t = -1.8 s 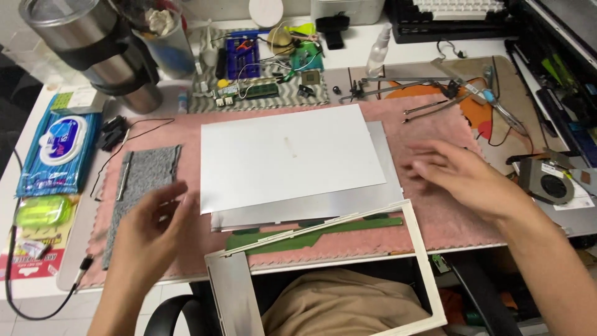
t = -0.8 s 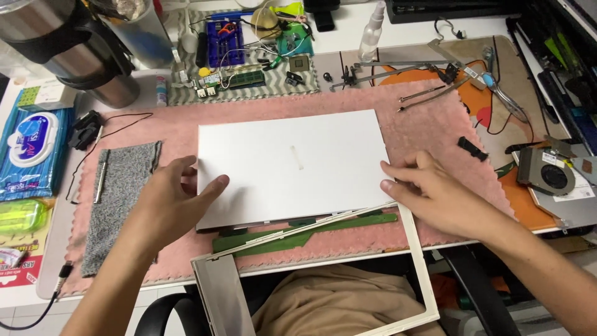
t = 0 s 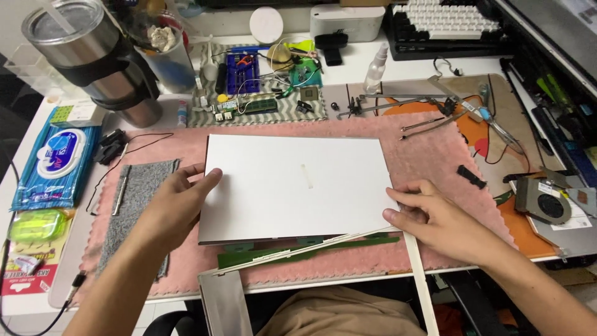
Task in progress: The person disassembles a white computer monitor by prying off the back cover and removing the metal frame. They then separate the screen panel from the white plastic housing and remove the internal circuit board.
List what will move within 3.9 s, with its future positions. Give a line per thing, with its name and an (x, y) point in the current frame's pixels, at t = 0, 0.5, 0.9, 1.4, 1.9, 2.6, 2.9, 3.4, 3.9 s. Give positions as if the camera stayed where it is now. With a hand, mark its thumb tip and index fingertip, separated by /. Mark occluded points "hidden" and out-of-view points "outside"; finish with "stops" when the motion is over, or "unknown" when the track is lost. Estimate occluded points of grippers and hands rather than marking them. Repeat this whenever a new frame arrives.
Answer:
white screen panel with green circuit strip: (298, 189) (302, 177) (300, 124) (305, 123) (310, 132) (304, 136) (293, 121) (259, 174) (208, 171)
metal hinge brackets: (406, 100) (406, 100) (406, 100) (406, 100) (406, 100) (406, 100) (406, 100) (406, 100) (391, 101)
left hand: (217, 169)/(213, 168) (215, 165)/(206, 158) (196, 132)/(207, 115) (205, 130)/(213, 118) (224, 143)/(215, 116) (228, 154)/(229, 143) (214, 143)/(213, 118) (169, 176)/(171, 182) (131, 195)/(115, 205)
right hand: (389, 216)/(386, 192) (395, 176)/(407, 146) (390, 125)/(395, 108) (385, 128)/(397, 111) (391, 132)/(397, 111) (394, 138)/(395, 106) (391, 121)/(386, 102) (374, 126)/(362, 116) (417, 99)/(410, 85)

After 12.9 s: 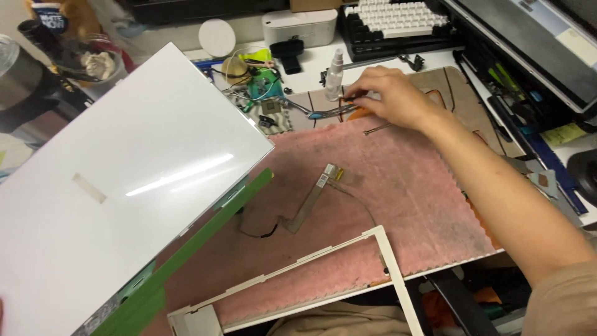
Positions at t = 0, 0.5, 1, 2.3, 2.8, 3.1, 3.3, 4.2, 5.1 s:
white screen panel with green circuit strip: hidden hidden hidden (156, 261) (102, 242) (72, 232) (63, 228) (249, 236) (446, 160)
grey flat display cable: (312, 198) (312, 198) (312, 198) (312, 198) (292, 204) (319, 187) (341, 178) (428, 204) (428, 204)
small black plastic piece: (353, 97) (334, 125) stops
pair of thin dark wires: (375, 130) (376, 131) (305, 72) (215, 76) hidden hidden hidden hidden hidden
right hand: (356, 102)/(347, 95) (379, 137)/(377, 129) (307, 93)/(305, 78) (251, 102)/(241, 99) (319, 211)/(304, 185) (343, 182)/(344, 177) (370, 170)/(373, 166) (393, 182)/(364, 170) (537, 213)/(527, 190)

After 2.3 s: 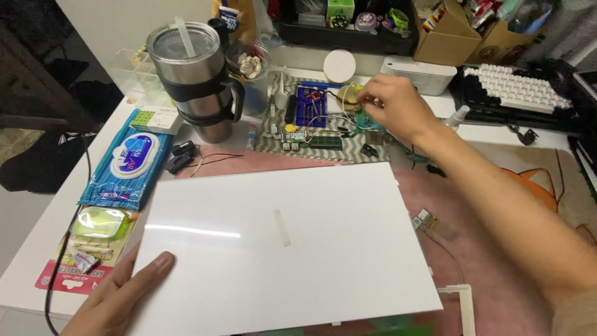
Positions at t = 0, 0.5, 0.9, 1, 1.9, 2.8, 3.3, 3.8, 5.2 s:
white screen panel with green circuit strip: (285, 250) (225, 215) (194, 197) (185, 191) (363, 256) (581, 248) outside outside outside
grey flat display cable: (422, 222) (408, 240) (451, 233) (479, 232) outside stops
right hand: (374, 132)/(366, 127) (422, 254)/(407, 223) (457, 235)/(457, 229) (492, 232)/(494, 229) (524, 252)/(478, 229) outside outside outside outside

